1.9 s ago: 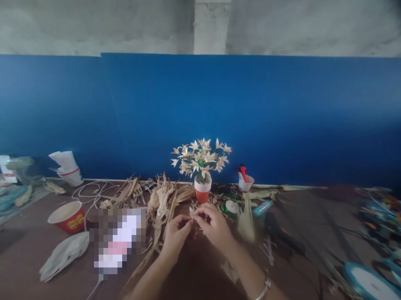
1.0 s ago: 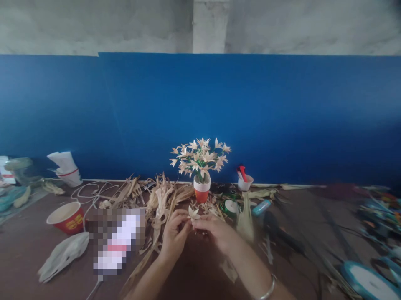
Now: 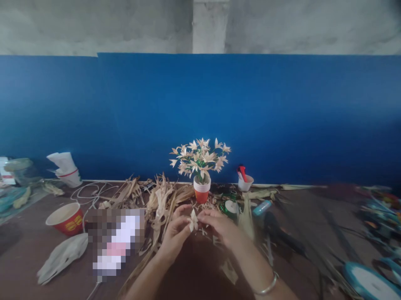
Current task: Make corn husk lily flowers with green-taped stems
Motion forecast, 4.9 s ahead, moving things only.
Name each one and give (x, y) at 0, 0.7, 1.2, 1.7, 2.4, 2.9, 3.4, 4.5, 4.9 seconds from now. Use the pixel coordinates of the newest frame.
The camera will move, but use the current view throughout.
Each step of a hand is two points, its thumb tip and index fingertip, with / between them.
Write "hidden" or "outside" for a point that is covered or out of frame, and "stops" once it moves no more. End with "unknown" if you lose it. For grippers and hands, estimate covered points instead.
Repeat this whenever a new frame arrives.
corn husk lily flower: (194, 220) (200, 247) (197, 230) (194, 219) (193, 219) (192, 218) (191, 218) (199, 230) (204, 241)
left hand: (194, 223)/(195, 228) (200, 250)/(199, 249) (196, 235)/(194, 235) (193, 223)/(192, 228) (185, 225)/(190, 226) (185, 223)/(188, 227) (186, 223)/(187, 227) (197, 231)/(196, 235) (201, 239)/(201, 246)
right hand: (197, 217)/(198, 220) (196, 227)/(194, 235) (197, 217)/(195, 218) (195, 227)/(195, 227) (195, 227)/(195, 227) (190, 225)/(194, 228) (189, 228)/(193, 231) (198, 218)/(196, 216) (197, 230)/(199, 231)

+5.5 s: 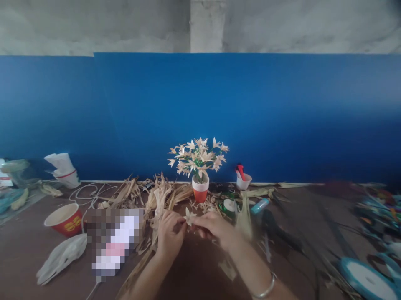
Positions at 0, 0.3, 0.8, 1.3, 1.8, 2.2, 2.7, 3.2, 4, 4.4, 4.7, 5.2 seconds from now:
corn husk lily flower: (189, 217) (188, 217) (191, 220) (187, 215) (187, 216) (190, 217) (187, 213) (182, 210) (193, 219) (193, 219) (193, 220) (191, 216)
dark-handled scissors: hidden hidden hidden hidden hidden hidden hidden (237, 207) (211, 250) (210, 251) (209, 251) (208, 247)
left hand: (185, 220)/(186, 225) (182, 219)/(184, 226) (191, 222)/(190, 225) (191, 218)/(188, 219) (189, 219)/(187, 221) (192, 220)/(189, 224) (190, 218)/(186, 224) (185, 215)/(183, 216) (196, 225)/(188, 231) (197, 225)/(191, 230) (198, 227)/(191, 231) (194, 221)/(189, 226)
right hand: (191, 218)/(192, 232) (187, 228)/(193, 239) (189, 230)/(189, 229) (192, 223)/(188, 225) (195, 224)/(190, 223) (238, 221)/(240, 226) (245, 230)/(238, 227) (234, 213)/(230, 204) (218, 262)/(209, 250) (220, 258)/(213, 258) (217, 255)/(208, 249) (220, 251)/(211, 244)

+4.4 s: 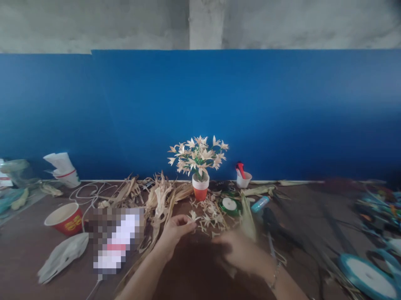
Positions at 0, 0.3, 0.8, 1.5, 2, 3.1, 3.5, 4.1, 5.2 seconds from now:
corn husk lily flower: (194, 217) (194, 218) (191, 215) (194, 219) (195, 220) (198, 220) (196, 216) (195, 221) (189, 206)
black hot glue gun: (278, 230) (278, 230) (278, 230) (278, 230) (278, 230) (278, 230) (278, 230) (278, 230) (243, 209)
left hand: (197, 223)/(191, 228) (198, 224)/(191, 229) (194, 219)/(189, 224) (188, 223)/(190, 224) (190, 225)/(191, 227) (188, 225)/(197, 213) (189, 220)/(191, 220) (195, 225)/(194, 223) (195, 218)/(193, 219)
right hand: (220, 255)/(213, 255) (218, 252)/(208, 247) (220, 249)/(211, 242) (220, 227)/(215, 230) (213, 210)/(211, 208) (204, 215)/(204, 220) (205, 215)/(204, 202) (202, 217)/(200, 217) (233, 209)/(235, 206)

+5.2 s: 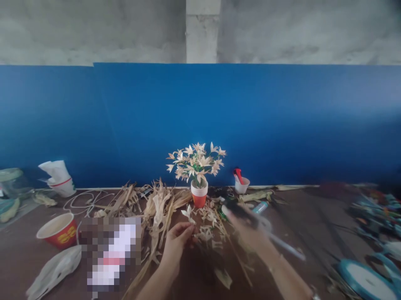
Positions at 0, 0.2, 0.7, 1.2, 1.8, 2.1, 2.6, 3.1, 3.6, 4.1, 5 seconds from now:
corn husk lily flower: (188, 213) (189, 214) (193, 218) (193, 218) (193, 218) (193, 217) (193, 217) (205, 241) (196, 219) (197, 221) (195, 218)
black hot glue gun: (242, 215) (214, 234) (215, 234) (215, 235) (215, 235) (215, 235) (215, 236) (227, 233) (272, 229) (276, 233) (276, 233)
green ribbon tape: (229, 212) (229, 212) (229, 212) (229, 212) (229, 212) (229, 212) (229, 212) (229, 212) (229, 212) (229, 213) (199, 228)
left hand: (195, 226)/(192, 227) (196, 227)/(194, 229) (199, 230)/(197, 234) (200, 231)/(198, 234) (200, 231)/(197, 234) (200, 230)/(198, 233) (199, 230)/(197, 233) (204, 253)/(202, 258) (200, 233)/(198, 239) (201, 233)/(198, 240) (198, 229)/(196, 232)
right hand: (232, 215)/(234, 213) (209, 236)/(210, 237) (212, 236)/(211, 238) (213, 238)/(211, 238) (214, 238)/(211, 236) (214, 238)/(211, 235) (214, 240)/(212, 240) (216, 245)/(216, 245) (282, 238)/(272, 227) (225, 197)/(224, 199) (203, 227)/(203, 226)

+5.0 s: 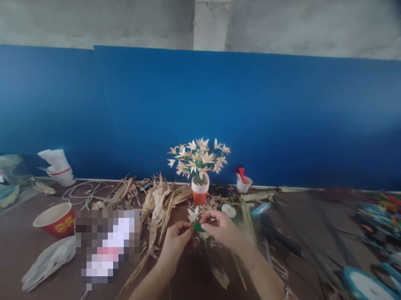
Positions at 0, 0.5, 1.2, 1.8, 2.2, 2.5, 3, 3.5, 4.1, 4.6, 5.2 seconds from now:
corn husk lily flower: (194, 215) (196, 217) (196, 217) (195, 217) (195, 219) (195, 222) (196, 228) (198, 228) (199, 220) (195, 220) (194, 223)
green ribbon tape: (198, 227) (200, 226) (198, 227) (198, 228) (197, 230) (197, 233) (199, 241) (200, 242) (199, 232) (198, 231) (199, 238)
left hand: (197, 227)/(195, 229) (200, 229)/(196, 232) (201, 229)/(196, 233) (196, 224)/(196, 231) (194, 224)/(193, 233) (196, 229)/(191, 236) (198, 237)/(195, 245) (197, 237)/(196, 245) (200, 229)/(198, 230) (199, 228)/(195, 233) (199, 231)/(194, 235)
right hand: (203, 226)/(202, 224) (202, 224)/(203, 223) (202, 223)/(204, 224) (201, 224)/(202, 222) (197, 226)/(196, 226) (196, 229)/(194, 231) (197, 240)/(196, 238) (195, 238)/(201, 237) (198, 227)/(199, 229) (200, 228)/(198, 228) (199, 230)/(198, 231)

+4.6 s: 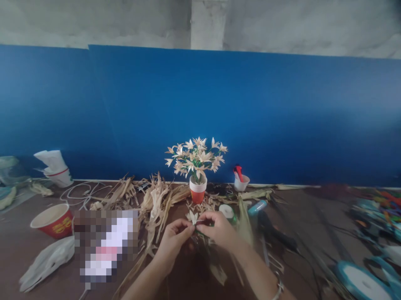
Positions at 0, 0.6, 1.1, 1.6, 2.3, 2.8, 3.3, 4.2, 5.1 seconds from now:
green ribbon tape: (195, 229) (197, 236) (197, 237) (196, 236) (195, 231) (196, 230) (198, 232) (200, 240) (194, 236)
left hand: (196, 226)/(192, 231) (196, 229)/(192, 233) (196, 231)/(194, 235) (196, 235)/(195, 237) (194, 225)/(188, 231) (193, 223)/(189, 230) (193, 224)/(189, 230) (192, 230)/(196, 225) (190, 221)/(187, 227)
right hand: (198, 226)/(196, 226) (197, 228)/(196, 229) (196, 229)/(196, 228) (196, 232)/(195, 230) (197, 227)/(196, 226) (197, 227)/(195, 227) (202, 225)/(195, 210) (192, 233)/(191, 238) (192, 223)/(192, 227)

